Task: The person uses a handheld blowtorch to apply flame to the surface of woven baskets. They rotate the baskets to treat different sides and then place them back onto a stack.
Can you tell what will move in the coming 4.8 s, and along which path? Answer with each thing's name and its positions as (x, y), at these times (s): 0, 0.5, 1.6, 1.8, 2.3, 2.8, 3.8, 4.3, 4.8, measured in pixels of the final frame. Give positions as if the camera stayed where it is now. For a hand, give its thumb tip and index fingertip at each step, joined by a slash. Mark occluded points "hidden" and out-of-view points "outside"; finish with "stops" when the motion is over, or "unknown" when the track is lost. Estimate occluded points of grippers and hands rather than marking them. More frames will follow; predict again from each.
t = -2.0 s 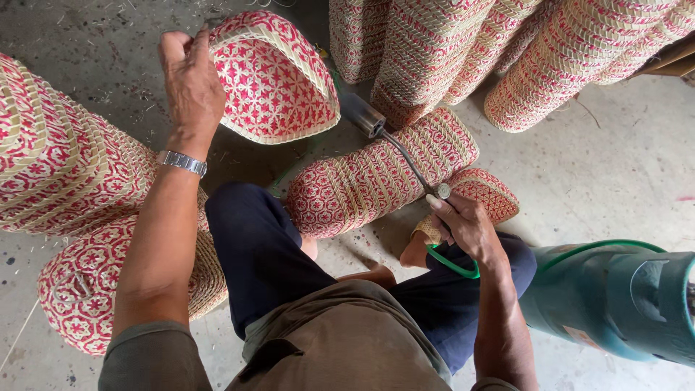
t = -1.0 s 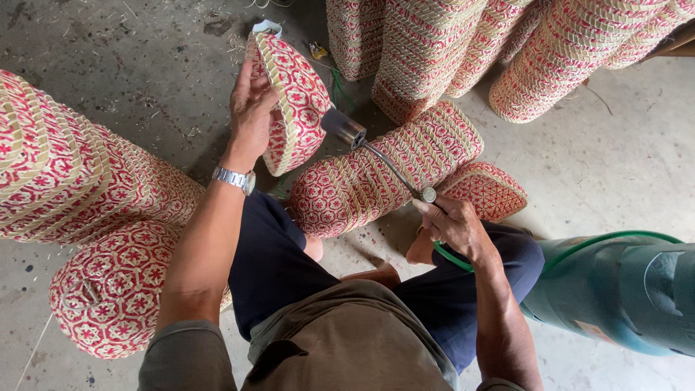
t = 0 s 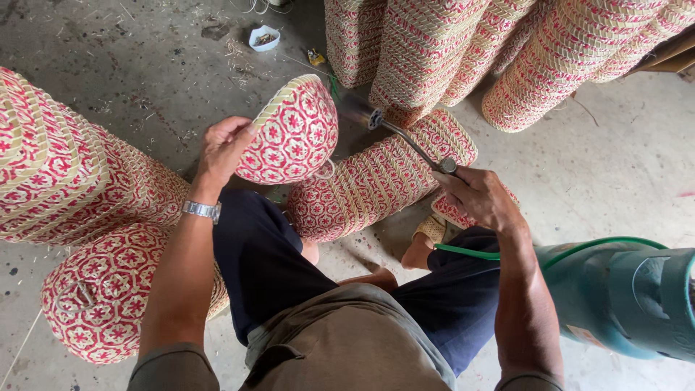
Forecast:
gas blowtorch with green hose: (408, 137) (414, 141) (371, 180) (375, 168) (390, 153) (375, 160) (360, 172) (401, 133) (382, 138)
red-patterned woven basket with loop handle: (290, 133) (269, 136) (237, 90) (239, 90) (236, 89) (236, 95) (237, 103) (79, 215) (99, 285)
left hand: (255, 128)/(258, 128) (194, 126)/(203, 127) (181, 131)/(204, 104) (184, 131)/(205, 106) (166, 115)/(185, 97) (171, 106)/(184, 109) (176, 117)/(191, 104) outside/(9, 238) (20, 331)/(29, 313)
right hand: (440, 183)/(440, 186) (452, 179)/(454, 196) (413, 212)/(414, 216) (412, 210)/(413, 216) (429, 189)/(433, 203) (425, 193)/(421, 196) (406, 201)/(404, 196) (427, 173)/(430, 188) (410, 174)/(416, 188)

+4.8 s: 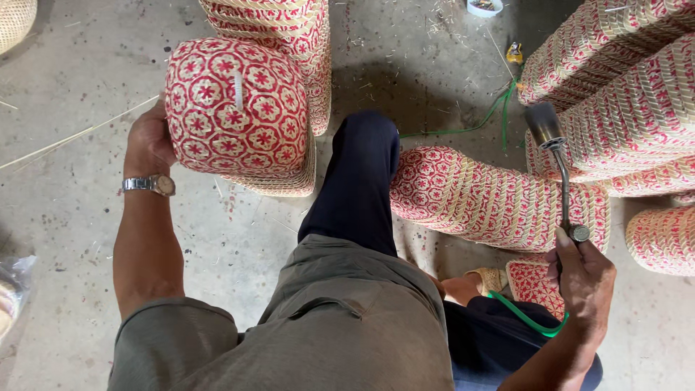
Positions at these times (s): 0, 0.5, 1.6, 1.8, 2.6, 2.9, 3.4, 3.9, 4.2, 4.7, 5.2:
gas blowtorch with green hose: (565, 182) (570, 184) (599, 195) (579, 194) (566, 179) (558, 170) (553, 151) (539, 144) (548, 145) (557, 156) (517, 142)
short stack of nested woven baskets: (437, 191) (437, 191) (437, 191) (437, 191) (433, 174) (435, 178) (487, 166) (479, 163) (479, 165) (474, 169) (453, 166)
longer stack of nested woven baskets: (545, 214) (545, 214) (545, 214) (545, 214) (546, 199) (546, 200) (590, 184) (583, 182) (581, 185) (581, 190) (554, 193)
left hand: (171, 94)/(184, 86) (189, 104)/(156, 78) (331, 167)/(322, 142) (416, 195)/(420, 172) (412, 151)/(403, 149) (412, 150)/(413, 156) (470, 161)/(450, 147) (455, 204)/(475, 179) (447, 206)/(477, 183) (435, 203)/(465, 179) (418, 198)/(434, 172)
right hand: (561, 235)/(551, 250) (563, 239)/(552, 253) (577, 242)/(561, 258) (558, 237)/(549, 253) (547, 224)/(547, 232) (544, 216)/(545, 221) (521, 187)/(521, 196) (514, 180)/(514, 188) (522, 182)/(523, 188) (523, 187)/(527, 202) (485, 175)/(492, 182)

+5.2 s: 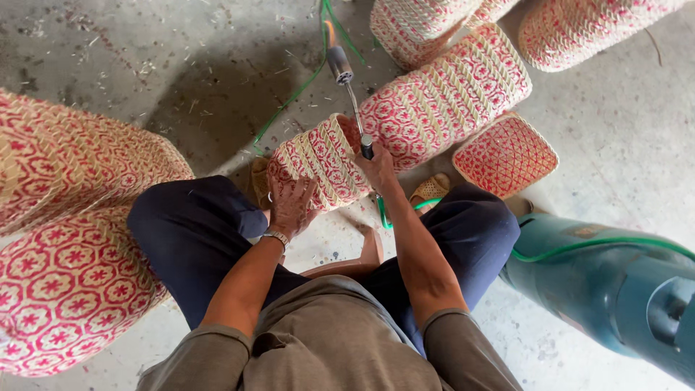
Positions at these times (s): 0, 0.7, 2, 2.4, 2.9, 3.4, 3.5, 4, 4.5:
gas blowtorch with green hose: (354, 105) (300, 76) (256, 94) (311, 94) (410, 110) (408, 149) (389, 161) (369, 169) (370, 176)
red-patterned woven basket with loop handle: hidden (307, 123) (280, 142) (288, 154) (333, 169) (226, 112) (202, 101) (175, 107) (186, 137)
short stack of nested woven baskets: (319, 166) (238, 125) (233, 128) (219, 155) (211, 201) (236, 317) stops
left hand: (317, 211)/(313, 178) (281, 154)/(255, 130) (252, 144)/(243, 142) (256, 154)/(251, 146) (272, 174)/(284, 161) (143, 123)/(156, 110) (114, 110)/(124, 95) (54, 90)/(61, 70) (79, 92)/(77, 66)
right hand: (350, 156)/(362, 156) (288, 139)/(298, 136) (255, 147)/(273, 144) (303, 169)/(316, 171) (361, 196)/(379, 199) (410, 221)/(429, 208) (413, 236)/(425, 213) (412, 235)/(425, 218) (417, 240)/(422, 217)

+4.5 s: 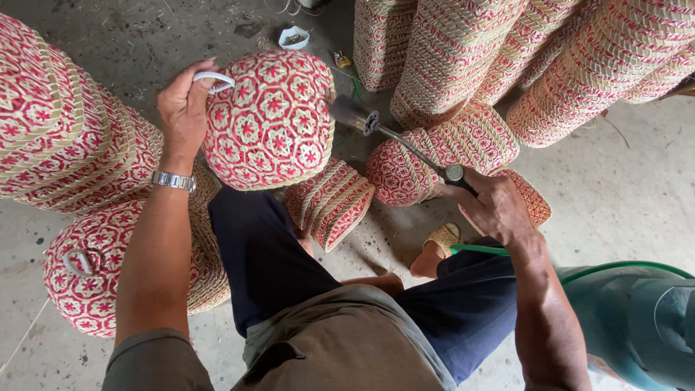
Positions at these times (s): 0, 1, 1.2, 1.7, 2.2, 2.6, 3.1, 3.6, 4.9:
gas blowtorch with green hose: (408, 146) (438, 144) (435, 148) (395, 169) (389, 161) (400, 145) (393, 131) (416, 130) (384, 163)
red-patterned woven basket with loop handle: (268, 119) (246, 119) (237, 98) (251, 74) (274, 80) (285, 94) (302, 126) (303, 132) (291, 113)
left hand: (210, 75)/(211, 60) (231, 115)/(253, 105) (235, 116)/(256, 105) (235, 120)/(240, 116) (229, 127)/(241, 123) (225, 118)/(237, 112) (249, 129)/(265, 121) (262, 132)/(274, 126) (235, 111)/(253, 100)
right hand: (447, 192)/(448, 177) (480, 194)/(477, 180) (472, 198)/(471, 188) (438, 212)/(440, 204) (427, 203)/(427, 188) (430, 201)/(432, 185) (421, 185)/(435, 181) (428, 178)/(441, 173) (419, 197)/(421, 183)

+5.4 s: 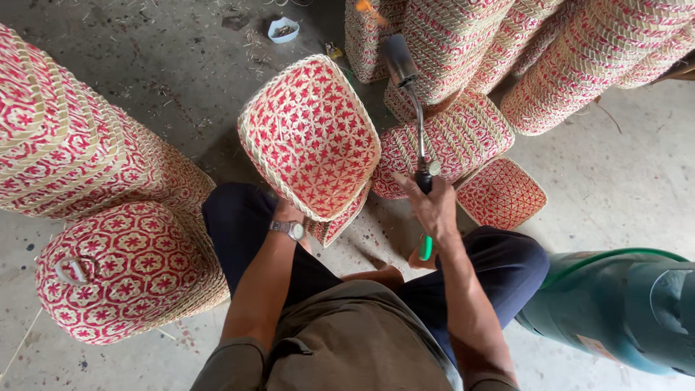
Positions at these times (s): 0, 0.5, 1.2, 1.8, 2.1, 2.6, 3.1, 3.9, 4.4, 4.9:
gas blowtorch with green hose: (419, 119) (426, 102) (369, 170) (357, 174) (365, 164) (372, 174) (381, 151) (365, 139) (408, 133) (458, 138)
red-patterned woven basket with loop handle: (309, 137) (354, 187) (345, 136) (296, 116) (292, 113) (279, 107) (288, 112) (324, 125) (313, 140) (281, 93)
left hand: (288, 159)/(306, 149) (283, 168)/(310, 160) (304, 175)/(312, 166) (281, 175)/(265, 155) (278, 173)/(268, 156) (271, 166)/(258, 153) (270, 170)/(254, 152) (280, 161)/(287, 157) (272, 131)/(269, 133) (250, 67)/(264, 49)
right hand: (402, 178)/(411, 191) (413, 169)/(424, 182) (401, 209)/(411, 190) (385, 221)/(392, 194) (388, 213)/(394, 195) (399, 217)/(408, 197) (398, 197)/(408, 191) (389, 187)/(401, 187) (419, 185)/(427, 193) (458, 191)/(457, 210)

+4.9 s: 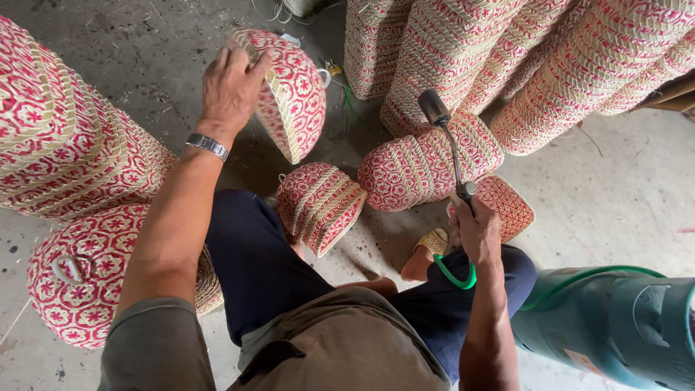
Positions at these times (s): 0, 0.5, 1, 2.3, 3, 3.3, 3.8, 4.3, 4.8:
gas blowtorch with green hose: (453, 148) (383, 173) (395, 152) (406, 150) (384, 158) (370, 158) (355, 142) (376, 124) (427, 135)
red-patterned woven basket with loop handle: (285, 96) (298, 115) (298, 129) (279, 96) (262, 87) (261, 90) (264, 98) (277, 126) (257, 108)
left hand: (256, 68)/(271, 51) (286, 105)/(271, 77) (261, 110)/(265, 109) (218, 126)/(229, 113) (217, 127)/(230, 109) (229, 126)/(236, 116) (244, 143)/(256, 138) (230, 151)/(239, 148) (185, 143)/(198, 131)
right hand: (452, 199)/(450, 217) (414, 213)/(417, 221) (417, 198)/(419, 198) (436, 194)/(441, 215) (407, 210)/(411, 211) (395, 211)/(399, 207) (387, 198)/(387, 187) (417, 173)/(418, 160) (469, 178)/(465, 182)

